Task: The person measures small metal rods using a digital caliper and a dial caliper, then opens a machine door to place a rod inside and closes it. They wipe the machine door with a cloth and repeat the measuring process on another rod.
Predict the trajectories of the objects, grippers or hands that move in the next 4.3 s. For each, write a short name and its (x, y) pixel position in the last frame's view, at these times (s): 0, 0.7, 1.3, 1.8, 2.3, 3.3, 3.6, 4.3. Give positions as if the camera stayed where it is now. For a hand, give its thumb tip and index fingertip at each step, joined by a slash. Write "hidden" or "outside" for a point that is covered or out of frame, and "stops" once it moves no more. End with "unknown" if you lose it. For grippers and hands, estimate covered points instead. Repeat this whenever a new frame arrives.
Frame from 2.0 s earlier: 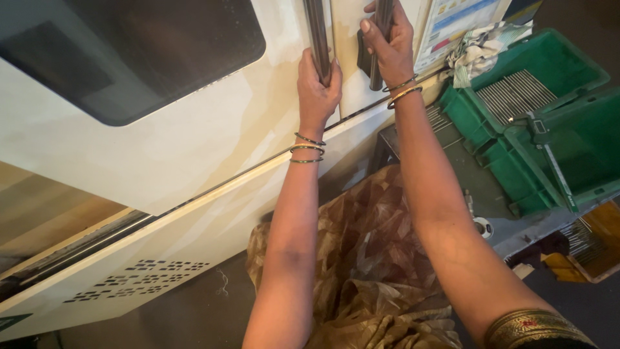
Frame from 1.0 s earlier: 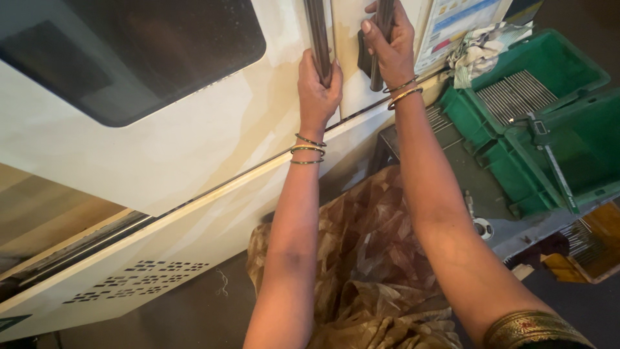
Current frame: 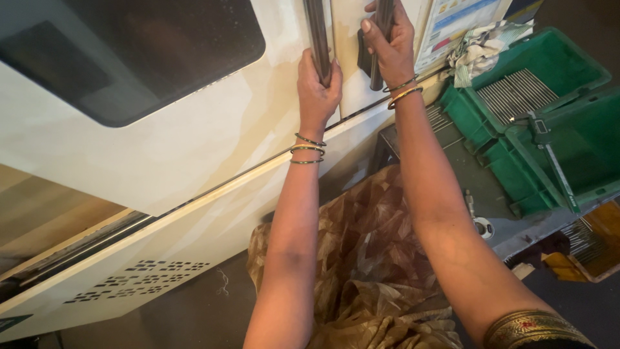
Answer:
white sliding machine door with window: (185, 105) (185, 104) (184, 104) (184, 104) (186, 105) (187, 105) (187, 110) (125, 162)
left hand: (336, 61)/(325, 53) (336, 61)/(325, 53) (335, 61)/(323, 55) (334, 61)/(323, 54) (335, 62)/(326, 53) (338, 66)/(313, 45) (338, 69)/(326, 58) (283, 112)/(276, 107)
right hand: (364, 22)/(370, 10) (364, 23)/(370, 10) (362, 23)/(369, 11) (362, 23)/(369, 11) (363, 25)/(369, 13) (362, 23)/(367, 34) (362, 28)/(371, 25) (372, 49)/(382, 29)

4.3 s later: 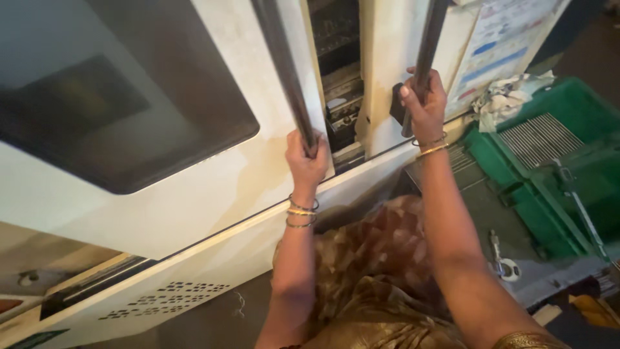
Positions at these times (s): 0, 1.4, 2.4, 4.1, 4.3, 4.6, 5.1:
white sliding machine door with window: (184, 174) (26, 245) (33, 244) (36, 244) (36, 240) (42, 235) (53, 241)
thin shiny metal rod: hidden (183, 52) (209, 47) hidden hidden (269, 87) (273, 121)
left hand: (321, 138)/(316, 133) (153, 200)/(149, 198) (163, 195)/(157, 192) (164, 196)/(159, 195) (164, 196)/(159, 194) (164, 195)/(158, 194) (218, 194)/(199, 195)
right hand: (403, 88)/(412, 72) (285, 125)/(292, 102) (214, 49)/(219, 51) unknown

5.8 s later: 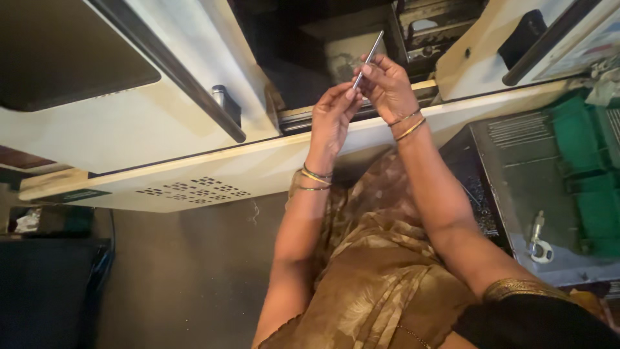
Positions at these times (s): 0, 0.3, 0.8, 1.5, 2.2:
thin shiny metal rod: (368, 60) (403, 59) (484, 107) (554, 206) (578, 215)
left hand: (349, 94)/(350, 86) (362, 99)/(362, 94) (458, 102)/(465, 101) (489, 185)/(497, 189) (476, 180)/(483, 183)
right hand: (368, 69)/(365, 59) (389, 85)/(394, 63) (473, 122)/(476, 108) (568, 225)/(562, 220) (528, 167)/(528, 160)

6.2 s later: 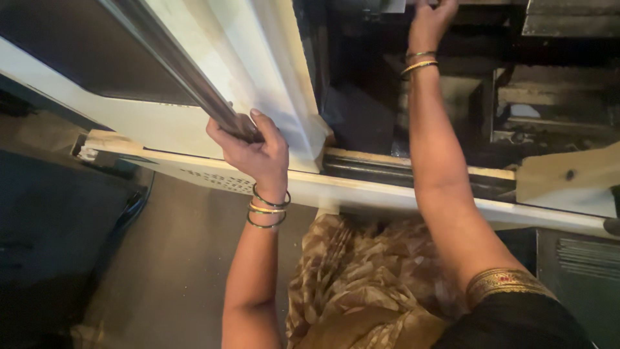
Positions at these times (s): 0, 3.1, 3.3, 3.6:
white sliding machine door with window: (145, 104) (359, 141) (380, 143) (398, 148)
left hand: (254, 109)/(225, 106) (569, 193)/(554, 184) (606, 204)/(587, 193) outside/(610, 202)

